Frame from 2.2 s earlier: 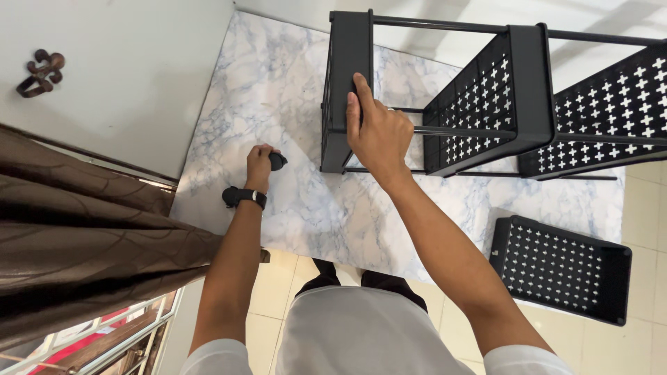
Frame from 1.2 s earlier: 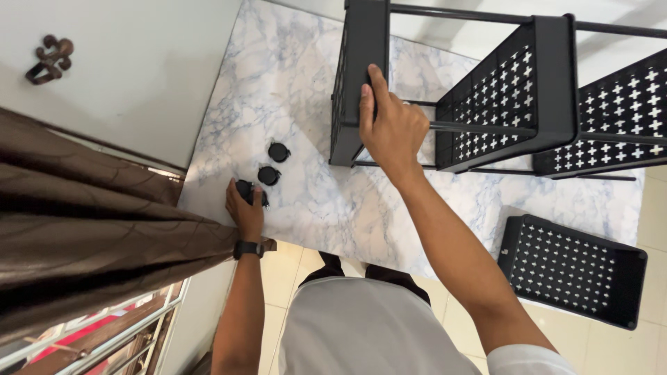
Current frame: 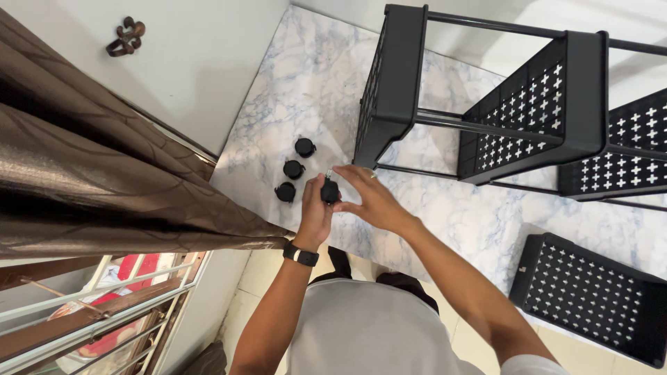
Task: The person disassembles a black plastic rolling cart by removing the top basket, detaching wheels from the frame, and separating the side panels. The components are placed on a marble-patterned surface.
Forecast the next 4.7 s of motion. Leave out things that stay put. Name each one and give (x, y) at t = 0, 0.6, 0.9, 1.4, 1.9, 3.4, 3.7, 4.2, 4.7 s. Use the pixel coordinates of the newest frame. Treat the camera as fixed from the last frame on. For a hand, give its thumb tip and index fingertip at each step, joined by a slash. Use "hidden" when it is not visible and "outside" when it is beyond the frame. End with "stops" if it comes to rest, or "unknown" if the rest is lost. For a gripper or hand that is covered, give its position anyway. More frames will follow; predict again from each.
black caster wheel: (293, 169) (293, 169) (293, 169) (293, 169) (293, 169) (292, 169) (283, 182) (268, 203) (307, 203)
black caster wheel: (286, 192) (286, 192) (286, 192) (286, 192) (333, 204) (374, 213) (364, 204) (318, 193) (274, 165)
black caster wheel: (329, 192) (333, 208) (324, 195) (306, 184) stops
left hand: (319, 178)/(326, 182) (331, 195)/(328, 199) (334, 199)/(321, 186) (300, 191)/(277, 181) (342, 211)/(328, 187) (300, 176)/(290, 158) (289, 182)/(282, 175) (268, 202)/(266, 191) (316, 210)/(311, 191)
right hand: (337, 207)/(336, 168) (340, 212)/(337, 192) (351, 219)/(351, 204) (359, 219)/(358, 209) (349, 205)/(339, 198) (368, 215)/(380, 202) (360, 201)/(370, 195) (323, 197)/(321, 187) (324, 202)/(320, 189)

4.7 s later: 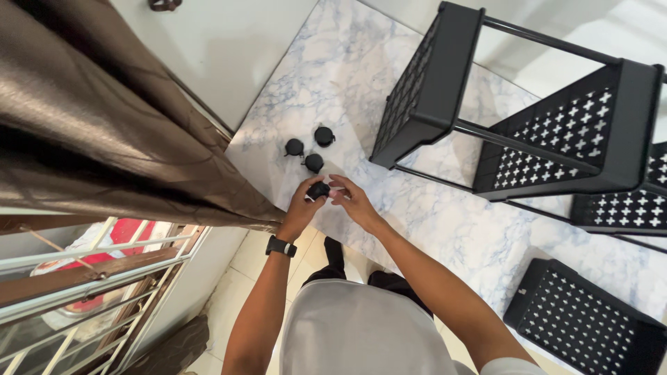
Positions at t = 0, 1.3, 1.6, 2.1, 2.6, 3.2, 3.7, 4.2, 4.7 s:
black caster wheel: (324, 135) (324, 135) (324, 135) (322, 136) (343, 173) (323, 155) (308, 126) (306, 131) (304, 136)
black caster wheel: (318, 191) (288, 175) (280, 177) stops
left hand: (324, 199)/(321, 179) (305, 177)/(286, 162) (322, 149)/(314, 128) (325, 147)/(325, 123) (344, 184)/(347, 160) (327, 165)/(329, 142) (314, 138)/(314, 123) (317, 142)/(312, 122) (337, 149)/(333, 133)
right hand: (333, 191)/(331, 178) (354, 206)/(354, 199) (357, 208)/(354, 202) (355, 204)/(352, 200) (349, 172)/(347, 173) (347, 181)/(342, 186) (360, 204)/(357, 207) (369, 207)/(366, 208) (397, 212)/(392, 214)

